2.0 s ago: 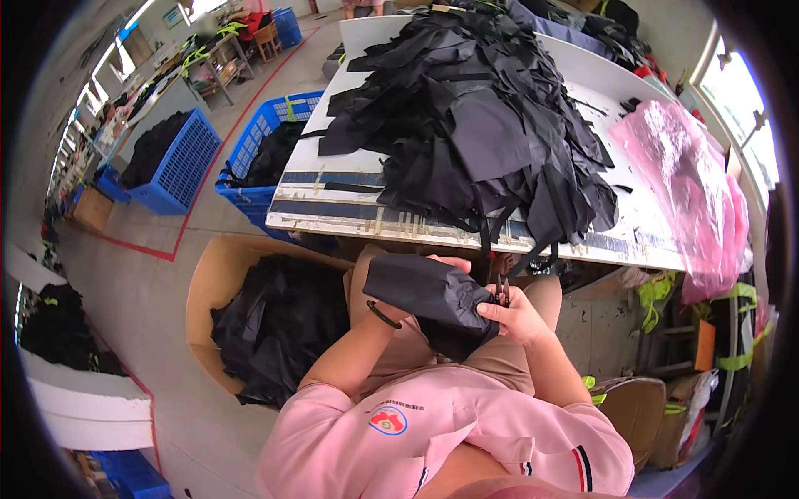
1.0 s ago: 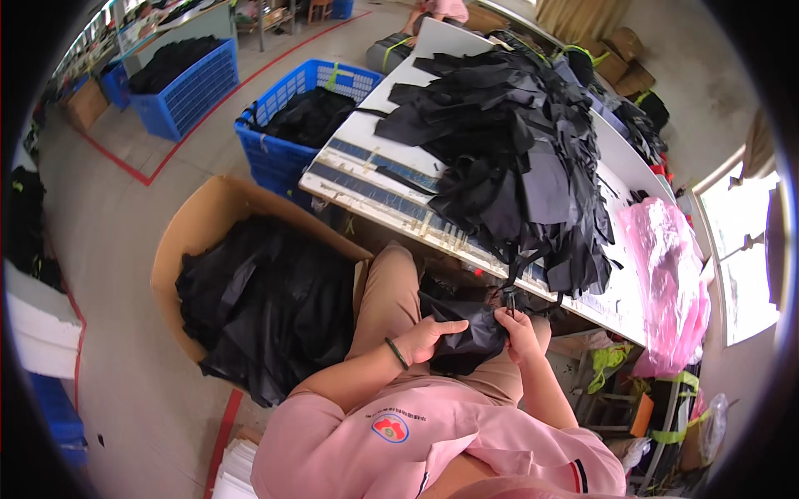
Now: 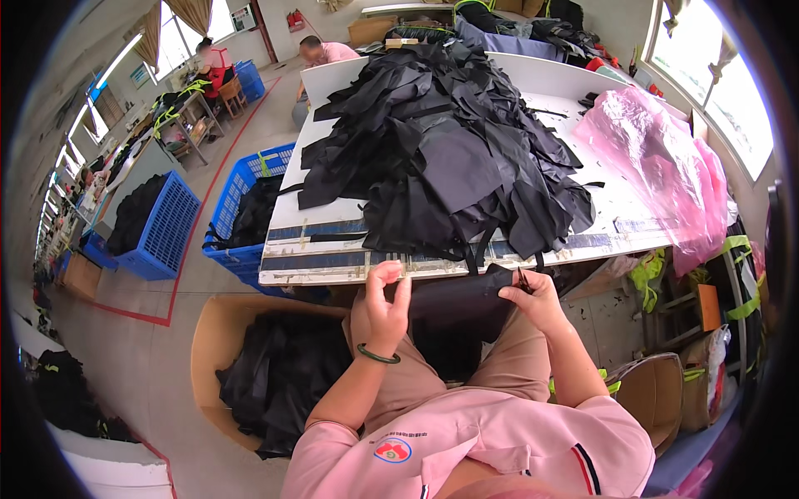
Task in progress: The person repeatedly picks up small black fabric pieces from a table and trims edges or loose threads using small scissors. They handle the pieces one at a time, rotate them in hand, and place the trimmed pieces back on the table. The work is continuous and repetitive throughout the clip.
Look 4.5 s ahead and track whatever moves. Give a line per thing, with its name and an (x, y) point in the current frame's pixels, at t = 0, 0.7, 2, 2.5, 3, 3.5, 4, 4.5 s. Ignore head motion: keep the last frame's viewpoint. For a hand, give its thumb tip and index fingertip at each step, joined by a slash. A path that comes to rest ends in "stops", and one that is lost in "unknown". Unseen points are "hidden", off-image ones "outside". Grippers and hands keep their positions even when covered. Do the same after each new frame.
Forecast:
small thread snips: (524, 282) (514, 295) (516, 294) (505, 297) (502, 287) (501, 279) (494, 293) (486, 308)
black fabric piece with strap: (457, 312) (467, 323) (471, 322) (485, 342) (478, 322) (483, 315) (481, 330) (467, 303)
left hand: (417, 284)/(410, 272) (480, 318)/(476, 307) (463, 321)/(458, 314) (491, 321)/(492, 305) (476, 316)/(475, 298) (472, 309)/(472, 303) (472, 322)/(471, 316) (456, 303)/(456, 293)
right hand: (500, 294)/(516, 298) (489, 302)/(491, 300) (497, 308)/(500, 303) (486, 311)/(487, 309) (484, 297)/(487, 294) (485, 292)/(482, 289) (485, 306)/(483, 310) (480, 318)/(482, 321)

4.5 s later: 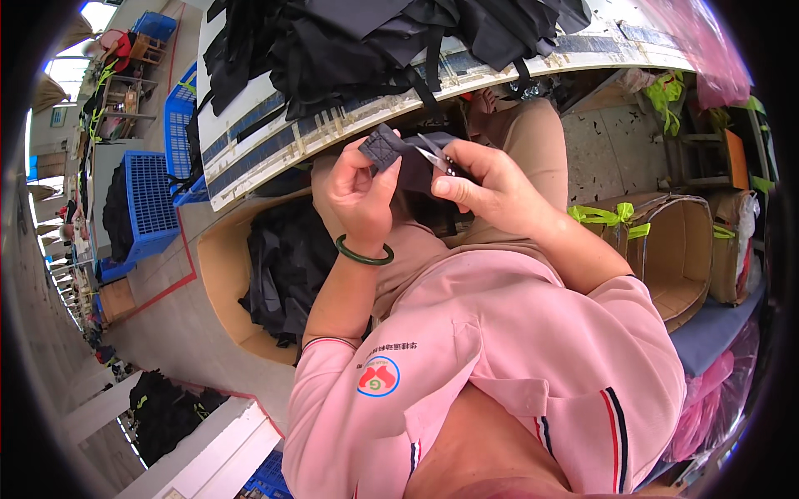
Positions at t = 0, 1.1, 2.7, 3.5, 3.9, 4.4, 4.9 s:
small thread snips: (441, 160) (435, 165) (460, 177) (455, 207) (457, 210) (472, 175) (454, 178)
black fabric piece with strap: (409, 160) (419, 168) (438, 213) (420, 250) (419, 255) (428, 226) (439, 206)
left hand: (395, 162)/(387, 151) (418, 178)/(407, 170) (430, 211)/(429, 202) (410, 233)/(427, 227) (413, 234)/(428, 230) (424, 206)/(434, 198) (426, 188)/(430, 170)
right hand: (431, 181)/(442, 178) (419, 193)/(435, 180) (460, 209)/(468, 184) (464, 237)/(477, 206) (467, 236)/(475, 205) (467, 206)/(485, 183) (450, 209)/(473, 181)

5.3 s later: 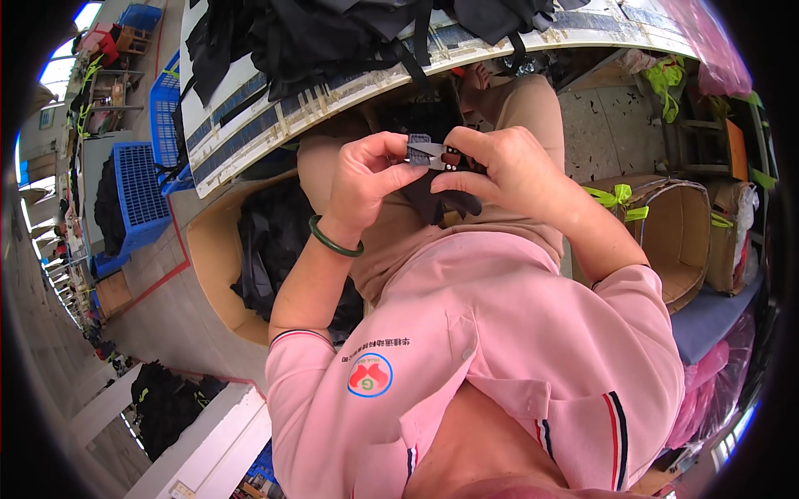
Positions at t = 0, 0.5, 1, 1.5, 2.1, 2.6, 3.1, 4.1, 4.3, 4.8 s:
small thread snips: (444, 157) (446, 162) (495, 90) outside (494, 216) (489, 188) (475, 56) (469, 84) (459, 86) (465, 96)
black fabric piece with strap: (433, 187) (433, 190) (403, 186) (314, 308) hidden hidden hidden hidden hidden hidden
black fabric piece with strap: hidden hidden hidden outside (450, 117) (415, 101) (382, 102) (371, 140) (384, 141) (422, 158)
left hand: (419, 168)/(423, 153) (422, 169)/(426, 156) (387, 182)/(390, 171) (328, 302)/(313, 296) (399, 71)/(459, 67) (368, 99)/(401, 65) (362, 138)/(368, 91) (337, 142)/(334, 112) (287, 136)/(271, 124) (424, 146)/(408, 125)
right hand: (440, 188)/(464, 161) (446, 184)/(469, 161) (482, 110)/(501, 97) outside (479, 228)/(467, 218) (473, 199)/(462, 188) (446, 67)/(448, 62) (437, 108)/(456, 112) (434, 112)/(456, 116) (430, 123)/(438, 120)

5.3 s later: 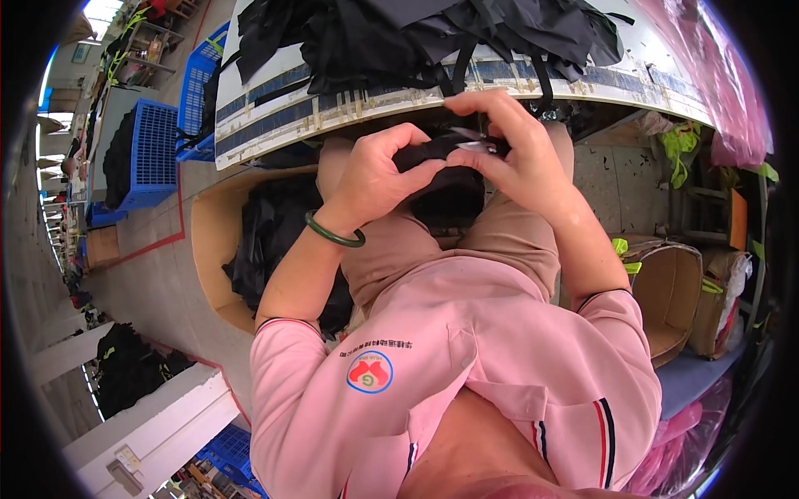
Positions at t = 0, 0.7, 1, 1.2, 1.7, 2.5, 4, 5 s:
small thread snips: (479, 142) (484, 170) (511, 156) (510, 137) (484, 123) (478, 127) (452, 160) (451, 167)
black fabric piece with strap: (443, 172) (455, 218) (448, 204) (455, 194) (461, 171) (457, 174) (447, 142) (438, 144)
left hand: (442, 167)/(433, 152) (473, 184)/(489, 176) (463, 159)/(460, 132) (465, 178)/(461, 148) (454, 171)/(454, 156) (442, 162)/(441, 153) (429, 155)/(418, 144) (425, 157)/(419, 148)
right hand: (460, 146)/(466, 117) (447, 198)/(454, 188) (463, 172)/(479, 160) (478, 145)/(486, 139) (459, 144)/(464, 141) (457, 145)/(454, 151) (440, 187)/(449, 194) (434, 192)/(448, 189)

